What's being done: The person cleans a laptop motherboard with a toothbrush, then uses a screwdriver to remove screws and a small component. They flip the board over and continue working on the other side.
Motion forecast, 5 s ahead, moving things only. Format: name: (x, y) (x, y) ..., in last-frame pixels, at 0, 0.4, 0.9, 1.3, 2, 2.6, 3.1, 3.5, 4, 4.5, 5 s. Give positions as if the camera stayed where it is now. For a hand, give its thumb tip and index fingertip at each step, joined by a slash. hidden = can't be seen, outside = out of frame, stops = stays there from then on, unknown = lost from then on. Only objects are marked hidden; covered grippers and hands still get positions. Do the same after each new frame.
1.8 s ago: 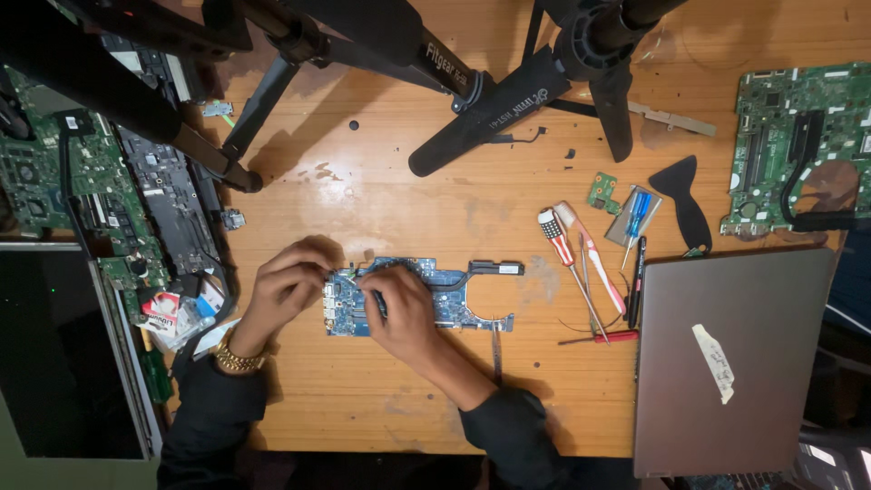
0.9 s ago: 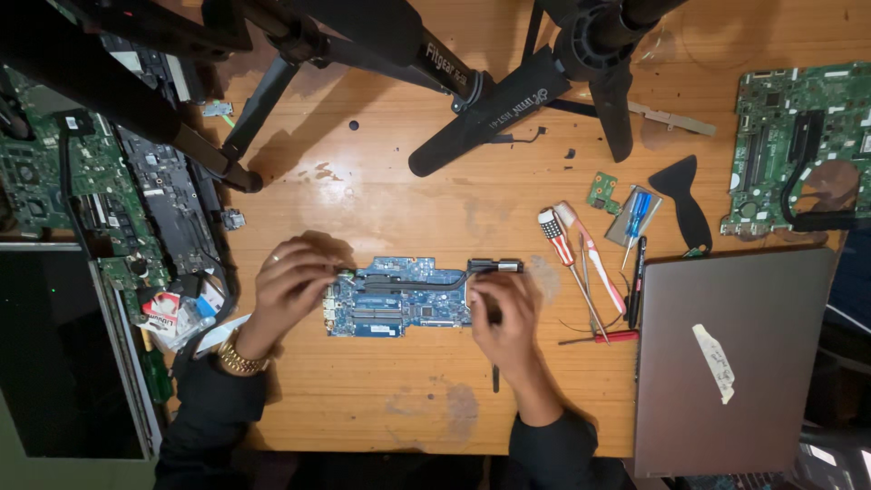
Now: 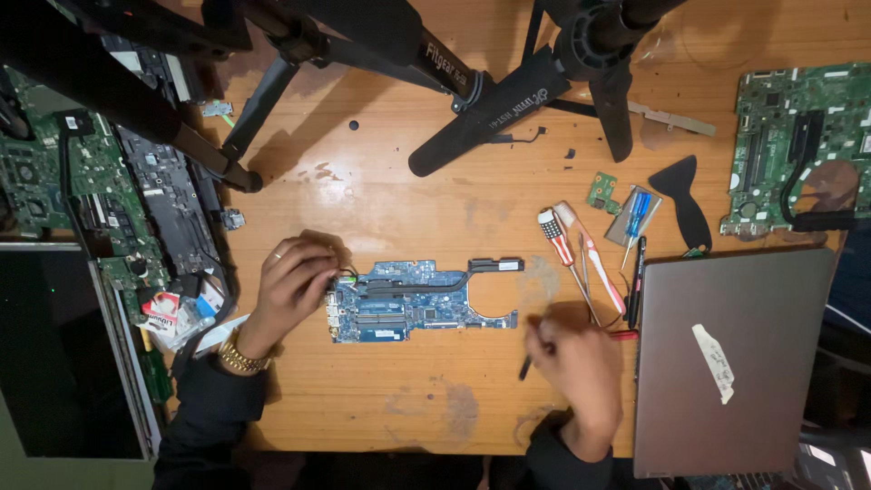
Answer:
blue laptop motherboard: (411, 302) (411, 302) (411, 304) (402, 282) (402, 261) (401, 261) (402, 268) (403, 269) (396, 307) (399, 287) (393, 300)
left hand: (337, 271)/(334, 261) (336, 269)/(333, 262) (339, 273)/(340, 265) (320, 281)/(321, 266) (300, 268)/(312, 254) (306, 270)/(314, 254) (307, 272)/(314, 275) (310, 274)/(318, 269) (279, 291)/(298, 266) (302, 279)/(302, 269) (296, 283)/(297, 275)
right hand: (526, 328)/(547, 342) (513, 287)/(515, 271) (516, 278)/(511, 264) (522, 289)/(514, 278) (519, 295)/(512, 291) (519, 294)/(512, 294) (526, 296)/(517, 289) (531, 294)/(521, 285) (528, 293)/(519, 282) (525, 297)/(531, 278) (525, 322)/(514, 303)

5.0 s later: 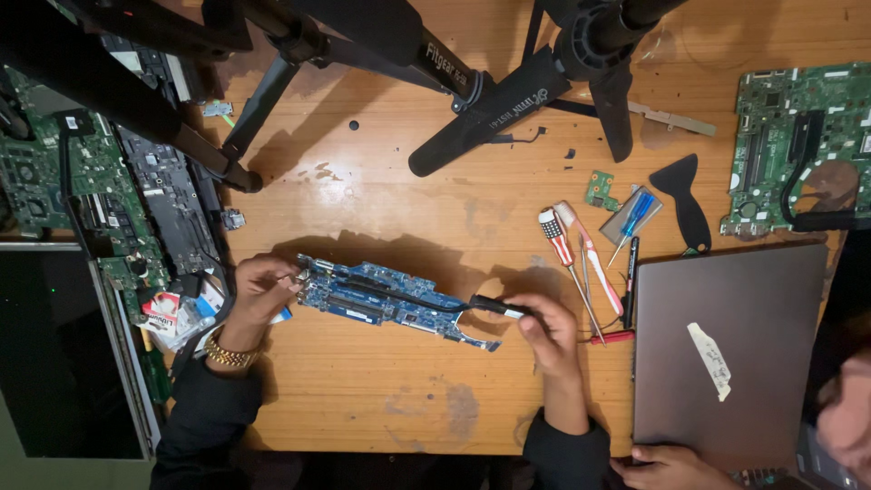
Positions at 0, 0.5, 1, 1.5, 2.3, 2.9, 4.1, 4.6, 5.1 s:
blue laptop motherboard: (392, 299) (389, 300) (389, 302) (391, 301) (399, 293) (401, 310) (392, 308) (388, 301) (384, 326)
left hand: (295, 283)/(295, 275) (292, 286)/(291, 277) (297, 281)/(298, 278) (296, 274)/(299, 267) (302, 282)/(303, 272) (304, 289)/(305, 279) (297, 289)/(296, 280) (284, 274)/(284, 274) (282, 296)/(286, 284)
right hand: (523, 322)/(512, 303) (525, 324)/(514, 292) (524, 326)/(502, 306) (511, 328)/(505, 300) (499, 307)/(509, 294) (467, 330)/(466, 319) (495, 340)/(492, 292) (468, 353)/(475, 355) (476, 358)/(490, 356)

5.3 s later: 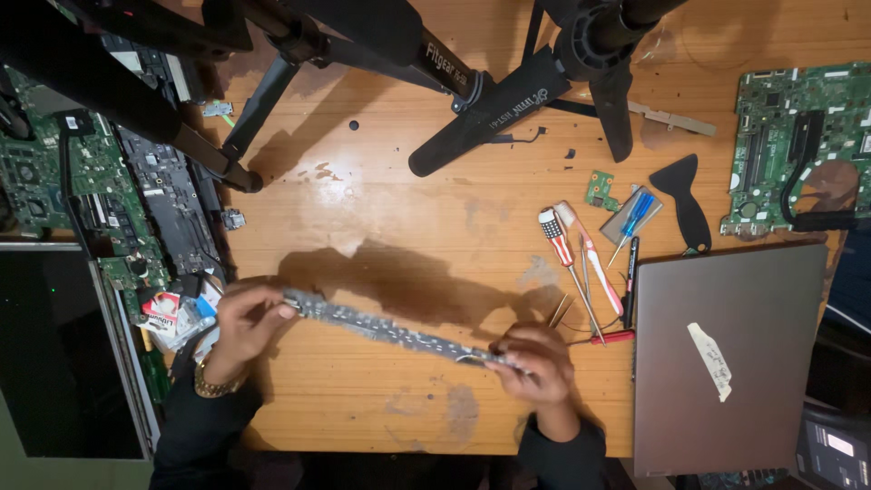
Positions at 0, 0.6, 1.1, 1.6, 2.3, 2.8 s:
blue laptop motherboard: (389, 331) (397, 320) (400, 330) (389, 341) (394, 324) (409, 376)
left hand: (291, 307)/(293, 303) (300, 293)/(304, 298) (304, 301)/(303, 306) (280, 312)/(287, 326) (280, 308)/(272, 325) (331, 392)/(343, 394)
right hand: (485, 361)/(508, 350) (485, 336)/(508, 320) (489, 334)/(511, 313) (486, 346)/(494, 330) (492, 368)/(497, 360) (531, 405)/(495, 388)

